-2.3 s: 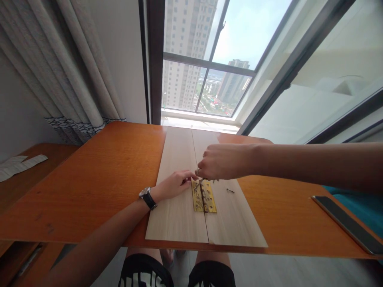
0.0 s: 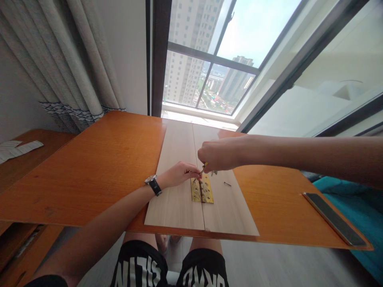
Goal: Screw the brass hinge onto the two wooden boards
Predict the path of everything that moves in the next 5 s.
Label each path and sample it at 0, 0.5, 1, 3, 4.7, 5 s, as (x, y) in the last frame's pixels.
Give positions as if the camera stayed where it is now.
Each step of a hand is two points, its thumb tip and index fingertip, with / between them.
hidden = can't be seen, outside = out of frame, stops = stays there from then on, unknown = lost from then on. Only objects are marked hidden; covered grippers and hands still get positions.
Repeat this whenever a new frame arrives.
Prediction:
yellow and black screwdriver: (204, 167) (208, 169) (202, 173) (199, 170) (206, 169) (225, 160)
left hand: (202, 176)/(203, 182) (200, 176)/(203, 178) (197, 176)/(200, 180) (193, 159)/(192, 161) (187, 160)/(188, 161) (191, 162)/(192, 164)
right hand: (209, 172)/(212, 166) (216, 171)/(219, 170) (206, 164)/(215, 167) (205, 165)/(210, 170) (206, 174)/(210, 172) (229, 165)/(229, 164)

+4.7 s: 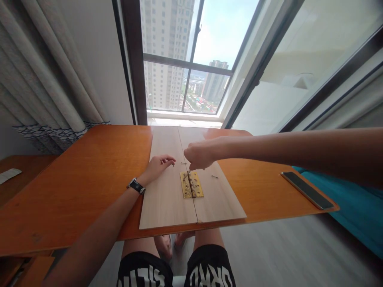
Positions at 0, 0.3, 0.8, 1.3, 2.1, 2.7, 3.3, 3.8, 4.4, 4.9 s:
yellow and black screwdriver: (190, 167) (206, 155) (215, 168) (217, 169) (220, 171) (222, 173) (212, 178) (208, 176) (193, 178) (192, 170)
small metal screw: (174, 165) (177, 166) (190, 184) (190, 185) (190, 185) (189, 185) (188, 184) (189, 184) (189, 185) hidden
left hand: (174, 161)/(176, 163) (177, 163)/(179, 164) (191, 184)/(190, 185) (191, 185)/(190, 188) (189, 187)/(195, 177) (187, 186)/(192, 179) (187, 189)/(190, 179) (187, 188)/(192, 180) (188, 188)/(192, 179) (195, 185)/(193, 186)
right hand: (191, 171)/(194, 169) (210, 159)/(211, 158) (216, 170)/(213, 170) (218, 172)/(215, 170) (221, 175)/(218, 172) (223, 177)/(222, 173) (214, 179)/(209, 177) (212, 177)/(207, 176) (196, 172)/(201, 176) (191, 169)/(197, 172)

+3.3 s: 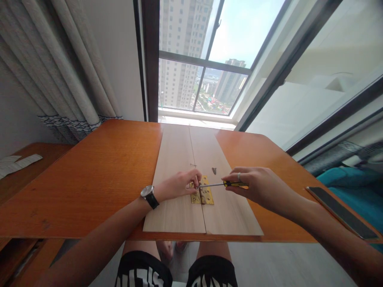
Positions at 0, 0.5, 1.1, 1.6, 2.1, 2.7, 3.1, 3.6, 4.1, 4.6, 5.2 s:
yellow and black screwdriver: (224, 184) (220, 183) (204, 183) (204, 174) (205, 164) (207, 164) (208, 163) (208, 163) (208, 162) (209, 163) (207, 165)
left hand: (196, 193)/(199, 183) (195, 192)/(202, 184) (196, 193)/(202, 183) (205, 190)/(202, 190) (203, 182)/(203, 191) (203, 182)/(202, 191) (204, 183)/(203, 187) (205, 184)/(201, 185) (203, 182)/(204, 185) (204, 185)/(202, 186) (206, 186)/(202, 189)
right hand: (227, 186)/(221, 183) (225, 184)/(220, 182) (209, 177)/(213, 182) (203, 173)/(209, 176) (204, 164)/(203, 160) (206, 163)/(207, 154) (212, 161)/(200, 153) (210, 161)/(196, 155) (215, 161)/(197, 154) (210, 166)/(203, 159) (199, 176)/(207, 166)

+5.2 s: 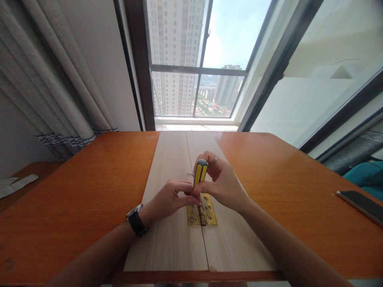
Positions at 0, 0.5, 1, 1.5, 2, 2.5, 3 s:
yellow and black screwdriver: (199, 175) (202, 180) (201, 181) (198, 180) (196, 185) (194, 185) (186, 186)
right hand: (188, 192)/(200, 176) (186, 198)/(203, 182) (189, 190)/(196, 183) (190, 184)/(194, 178) (193, 187)/(191, 176) (196, 191)/(181, 177) (186, 188)/(173, 173)

